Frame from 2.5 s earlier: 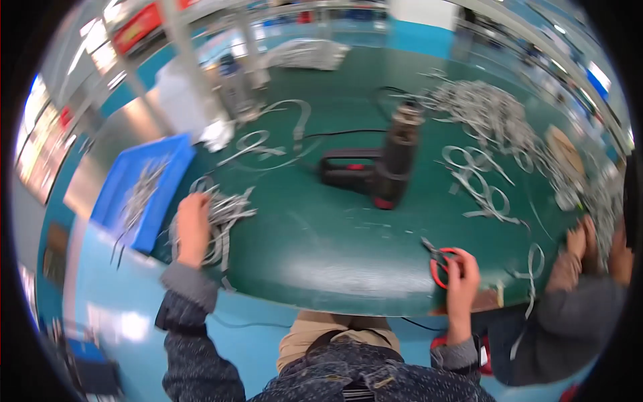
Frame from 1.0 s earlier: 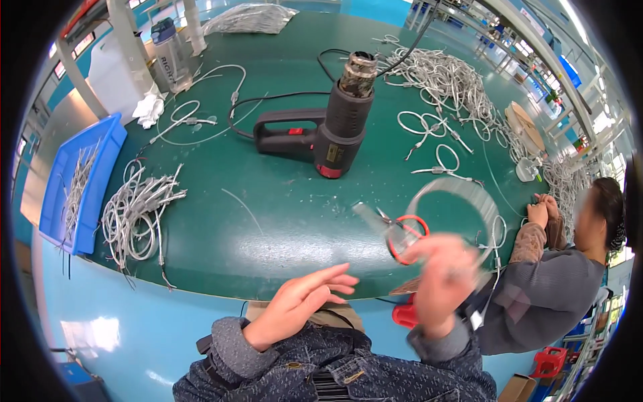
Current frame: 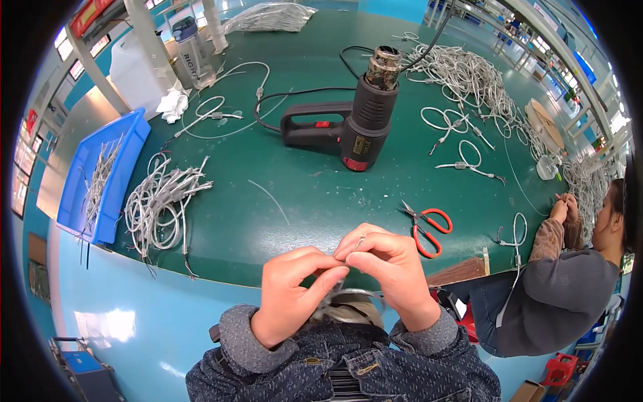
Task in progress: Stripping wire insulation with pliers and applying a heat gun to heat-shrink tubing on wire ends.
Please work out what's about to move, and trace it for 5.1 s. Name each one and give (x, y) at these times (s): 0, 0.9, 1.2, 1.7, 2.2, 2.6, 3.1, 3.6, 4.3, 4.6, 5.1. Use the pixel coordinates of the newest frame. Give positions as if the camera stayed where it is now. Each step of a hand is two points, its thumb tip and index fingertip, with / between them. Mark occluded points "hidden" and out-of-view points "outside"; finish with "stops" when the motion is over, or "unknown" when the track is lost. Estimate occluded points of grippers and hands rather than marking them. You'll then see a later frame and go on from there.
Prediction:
grey looped cable with clear connector: (337, 294) (342, 288) (352, 291) (360, 296) (364, 304) (364, 303) (366, 304) (376, 312) (364, 319) (364, 322) (360, 313)
left hand: (343, 274)/(342, 265) (336, 250)/(337, 244) (337, 250)/(335, 246) (337, 254)/(334, 250) (345, 262)/(341, 253) (346, 265)/(341, 256) (342, 271)/(339, 260) (345, 287)/(337, 275) (347, 288)/(332, 276) (349, 287)/(338, 279) (348, 289)/(339, 275)
right hand: (352, 257)/(340, 254) (341, 266)/(337, 265) (345, 268)/(340, 268) (348, 271)/(346, 272) (353, 275)/(355, 279) (353, 275)/(356, 281) (352, 277)/(357, 284) (350, 288)/(346, 290) (347, 288)/(352, 289) (349, 290)/(355, 292) (352, 287)/(356, 283)

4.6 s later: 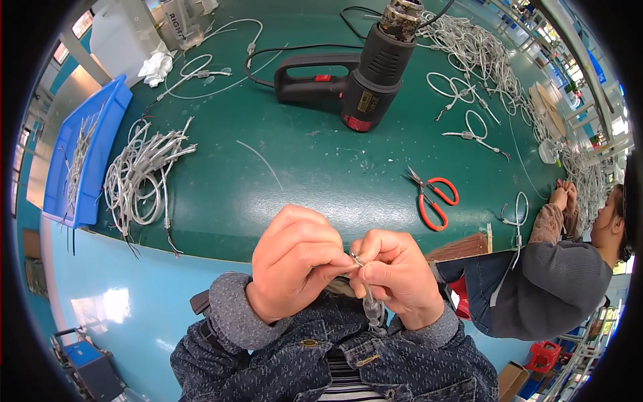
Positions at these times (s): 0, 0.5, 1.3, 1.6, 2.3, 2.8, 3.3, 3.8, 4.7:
grey looped cable with clear connector: (373, 305) (368, 295) (370, 291) (368, 290) (367, 292) (365, 291) (351, 296) stops
left hand: (356, 265)/(345, 255) (354, 267)/(346, 251) (344, 241)/(340, 238) (345, 240)/(338, 236) (339, 250)/(335, 236) (336, 248)/(331, 237) (333, 246)/(331, 241) (332, 244)/(332, 238) (331, 254)/(324, 243)
right hand: (356, 267)/(362, 270) (358, 263)/(363, 259) (356, 257)/(354, 257) (356, 253)/(352, 256) (344, 256)/(356, 250) (335, 261)/(348, 253) (334, 260)/(348, 256) (338, 253)/(347, 253) (332, 258)/(343, 259)

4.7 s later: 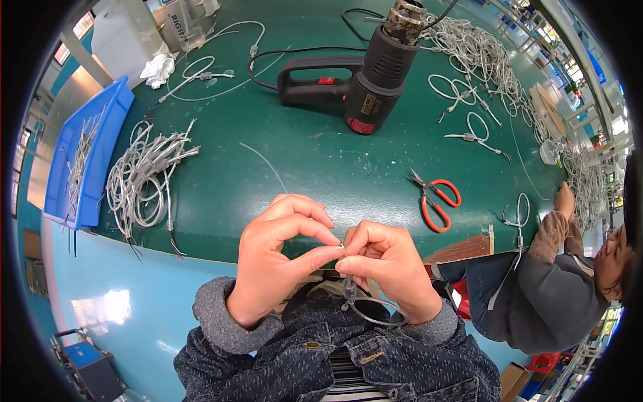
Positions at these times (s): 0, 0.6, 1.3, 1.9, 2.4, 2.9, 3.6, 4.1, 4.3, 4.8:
grey looped cable with clear connector: (360, 298) (360, 306) (349, 301) (349, 299) (357, 289) (367, 296) (346, 301) (351, 303) (350, 302) (359, 290)
left hand: (335, 256)/(328, 245) (332, 274)/(323, 260) (329, 274)/(333, 264) (331, 273)/(339, 262) (341, 250)/(344, 238) (340, 262)/(333, 248) (348, 269)/(338, 255) (363, 271)/(353, 260) (368, 269)/(362, 258) (336, 241)/(334, 234)
right hand: (336, 260)/(347, 261) (336, 274)/(339, 275) (339, 275)/(343, 271) (343, 270)/(342, 268) (353, 255)/(340, 258) (350, 258)/(340, 267) (358, 266)/(352, 280) (372, 266)/(367, 274) (375, 260)/(368, 265) (351, 248)/(343, 255)

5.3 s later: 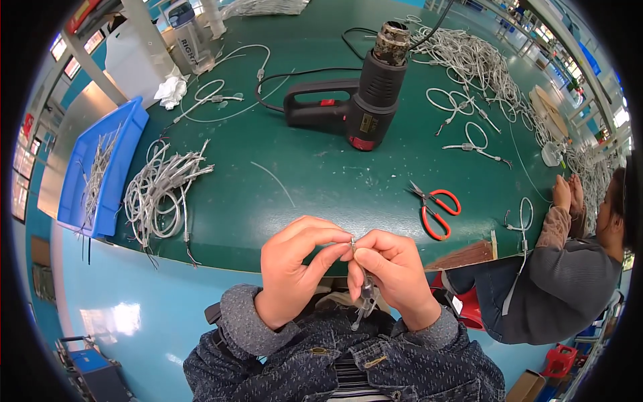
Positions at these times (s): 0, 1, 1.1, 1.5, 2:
grey looped cable with clear connector: (367, 293) (367, 291) (366, 292) (363, 290) (319, 281)
left hand: (342, 246)/(343, 238) (342, 256)/(341, 240) (341, 256)/(342, 243) (325, 242)/(323, 227) (297, 262)/(300, 237)
right hand: (358, 250)/(346, 258) (349, 255)/(341, 262) (348, 257)/(341, 263) (347, 256)/(341, 261) (308, 236)/(303, 230)

